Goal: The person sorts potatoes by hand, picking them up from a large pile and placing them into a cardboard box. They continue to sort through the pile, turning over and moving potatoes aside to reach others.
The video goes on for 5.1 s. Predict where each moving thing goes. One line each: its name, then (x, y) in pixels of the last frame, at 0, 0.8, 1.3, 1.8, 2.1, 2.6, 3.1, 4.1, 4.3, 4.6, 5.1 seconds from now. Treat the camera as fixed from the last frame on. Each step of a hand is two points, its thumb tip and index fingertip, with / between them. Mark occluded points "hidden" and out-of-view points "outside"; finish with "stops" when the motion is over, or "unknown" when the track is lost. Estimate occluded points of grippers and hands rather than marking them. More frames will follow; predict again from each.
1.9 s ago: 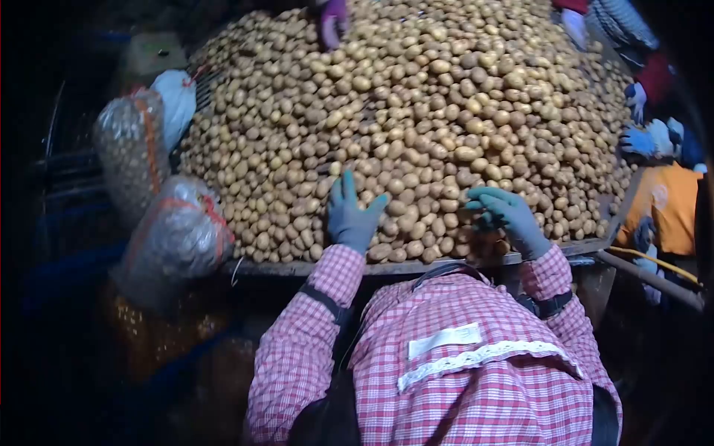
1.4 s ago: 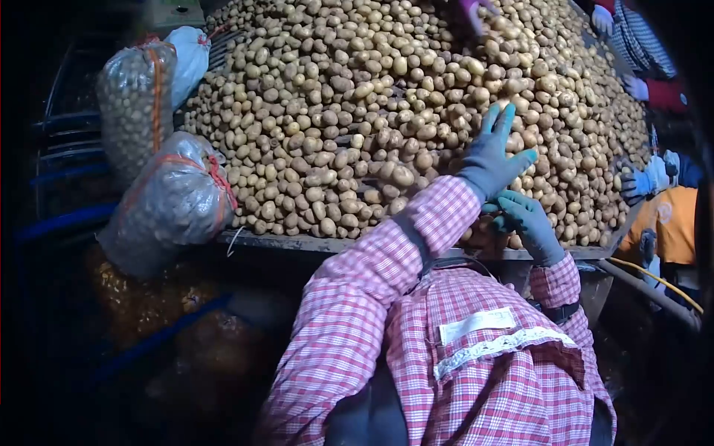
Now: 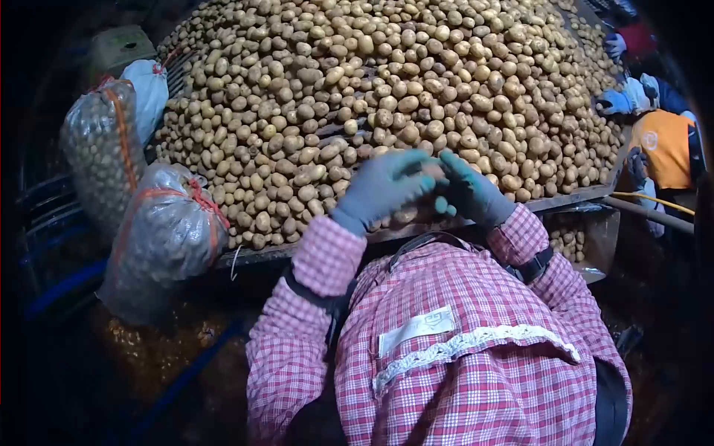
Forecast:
handful of potatoes: (437, 182) (449, 197) (448, 199) (463, 196) (458, 192) (449, 190) (448, 183) (427, 178) (422, 177) (418, 169) (412, 166)
small yellow potato: hidden hidden hidden hidden hidden hidden hidden hidden hidden (270, 131) (304, 125)
left hand: (428, 179)/(425, 163) (353, 155)/(354, 143) (384, 151)/(382, 134) (315, 160)/(314, 150) (373, 170)/(372, 156) (420, 167)/(421, 161) (373, 145)/(376, 132) (434, 173)/(416, 129) (422, 172)/(403, 131) (278, 130)/(268, 129) (303, 112)/(304, 103)
right hand: (440, 162)/(421, 174) (437, 162)/(419, 185) (435, 178)/(419, 182) (454, 169)/(441, 175) (449, 164)/(436, 176) (448, 146)/(425, 169) (444, 148)/(420, 160) (423, 139)/(395, 154) (410, 140)/(389, 140) (421, 148)/(399, 145) (417, 140)/(385, 145)

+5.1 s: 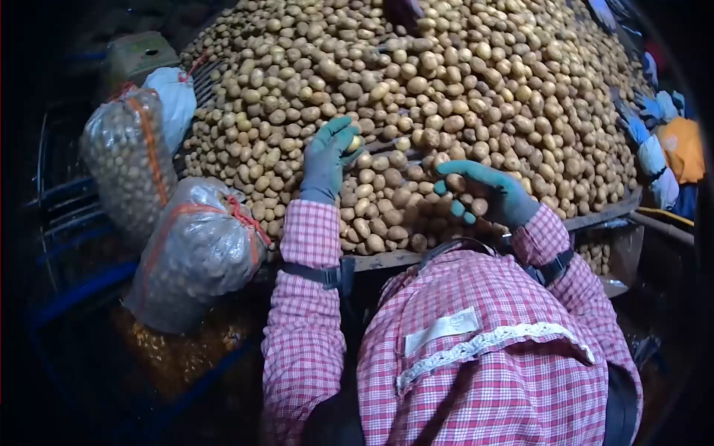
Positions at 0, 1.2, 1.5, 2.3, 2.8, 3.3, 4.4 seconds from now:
handful of potatoes: (469, 195) (602, 328) (579, 348) hidden hidden hidden hidden
small yellow potato: (353, 144) (610, 320) (587, 342) hidden hidden hidden hidden
left hand: (352, 132)/(351, 121) (584, 246)/(582, 233) (591, 256)/(586, 243) (376, 172)/(359, 155) (236, 88)/(225, 97) (379, 15)/(348, 13) (271, 60)/(275, 58)
right hand: (475, 171)/(441, 172) (614, 326)/(608, 311) (592, 345)/(587, 336) (584, 175)/(564, 172) (560, 136)/(550, 151) (547, 120)/(544, 139) (547, 121)/(544, 139)

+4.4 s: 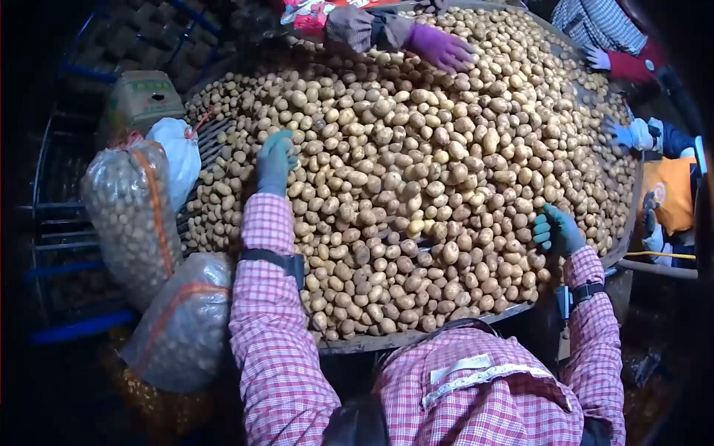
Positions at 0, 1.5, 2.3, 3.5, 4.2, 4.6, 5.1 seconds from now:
handful of potatoes: hidden hidden (550, 253) (571, 199) (585, 224) (550, 257) (545, 255)
left hand: (287, 139)/(290, 135) (395, 147)/(386, 141) (509, 194)/(502, 179) (562, 141)/(542, 109) (332, 186)/(298, 180) (261, 180)/(243, 183) (391, 117)/(374, 112)
right hand: (546, 201)/(542, 219) (547, 204)/(542, 220) (551, 226)/(534, 230) (570, 184)/(559, 174) (587, 202)/(577, 202) (548, 232)/(539, 237) (546, 230)/(535, 234)

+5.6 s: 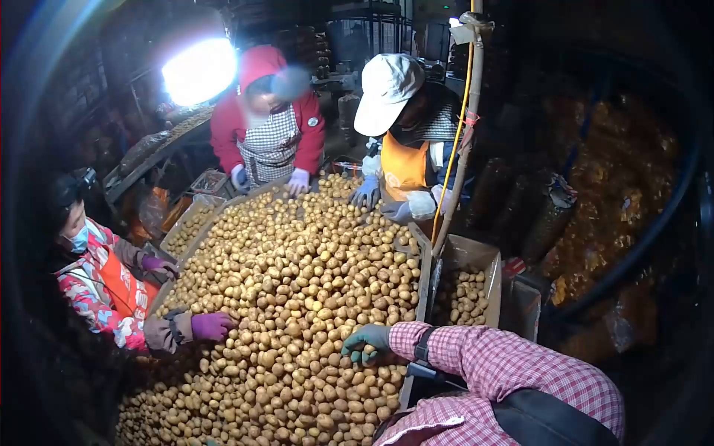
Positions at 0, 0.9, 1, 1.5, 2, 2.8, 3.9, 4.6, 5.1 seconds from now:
handful of potatoes: (366, 350) (367, 351) (366, 350) (364, 350) (367, 346) (388, 325) (348, 388) (350, 399) (344, 424)
left hand: (211, 423)/(194, 426) (246, 425)/(228, 427) (252, 425)/(234, 426) (261, 372)/(230, 371) (257, 363)/(250, 355) (281, 372)/(262, 374) (294, 445)/outside outside outside
right hand: (346, 344)/(346, 354) (346, 343)/(345, 353) (347, 344)/(345, 354) (344, 346)/(343, 355) (345, 338)/(346, 348) (366, 317)/(366, 334) (327, 377)/(322, 390) (332, 396)/(327, 402) (317, 419)/(328, 431)

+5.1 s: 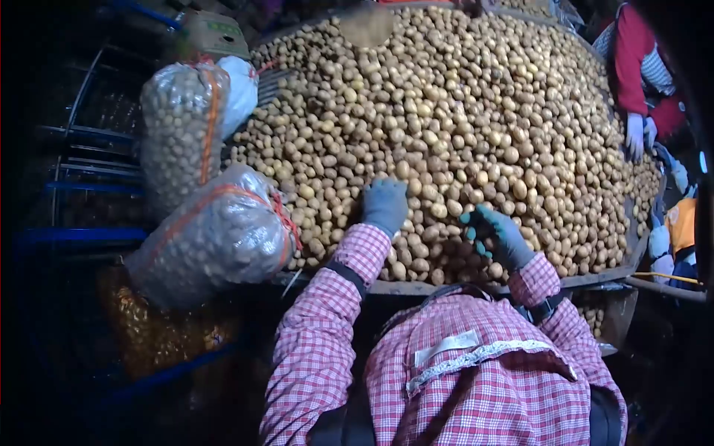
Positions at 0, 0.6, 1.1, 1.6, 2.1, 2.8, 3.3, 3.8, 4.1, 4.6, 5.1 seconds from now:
handful of potatoes: (483, 236) (486, 253) (521, 277) (591, 356) (554, 401) hidden hidden hidden hidden hidden hidden
left hand: (400, 195)/(399, 186) (406, 208)/(407, 197) (527, 256)/(534, 241) (562, 299)/(566, 281) (540, 274)/(551, 251) (542, 278)/(549, 256) (348, 147)/(327, 133) (351, 63)/(340, 67) (485, 89)/(468, 75) (481, 194)/(474, 141) (533, 164)/(542, 117)
right hand: (481, 207)/(466, 222) (487, 224)/(469, 233) (536, 247)/(511, 260) (609, 348)/(592, 338) (568, 399)/(560, 391) (627, 344)/(625, 328) (527, 216)/(513, 210) (522, 198)/(507, 204) (521, 198)/(507, 204) (556, 209)/(553, 192) (583, 178)/(571, 168)

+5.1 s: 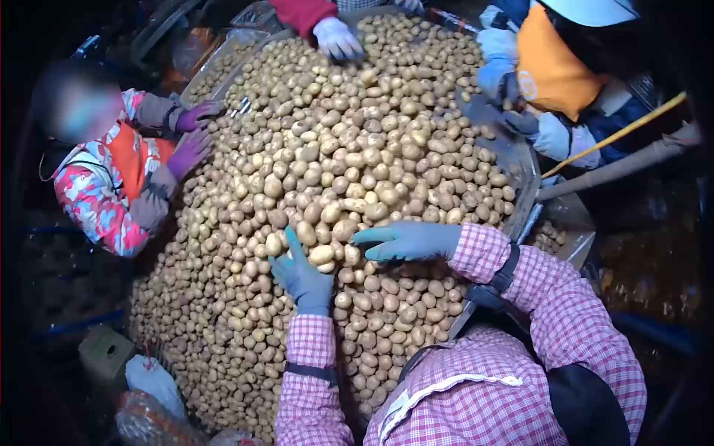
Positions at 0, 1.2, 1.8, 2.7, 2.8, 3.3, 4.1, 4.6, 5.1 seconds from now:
small tan potato: hidden hidden hidden (257, 282) (264, 272) (321, 304) (363, 273) (360, 279) (358, 285)
small tan potato: hidden hidden hidden hidden hidden hidden (281, 266) (356, 308) hidden
left hand: (332, 266)/(287, 228) (363, 310)/(312, 288) (404, 202)/(364, 167) (261, 287)/(251, 278) (265, 275)/(257, 266) (327, 310)/(316, 294) (288, 264)/(284, 266) (362, 314)/(344, 293) (243, 254)/(231, 246)
right hand: (370, 256)/(357, 240) (398, 218)/(384, 216) (402, 268)/(393, 269) (374, 289)/(365, 294) (375, 291)/(365, 294) (324, 302)/(320, 303) (340, 260)/(334, 255) (335, 301)/(334, 311) (339, 278)/(334, 275)

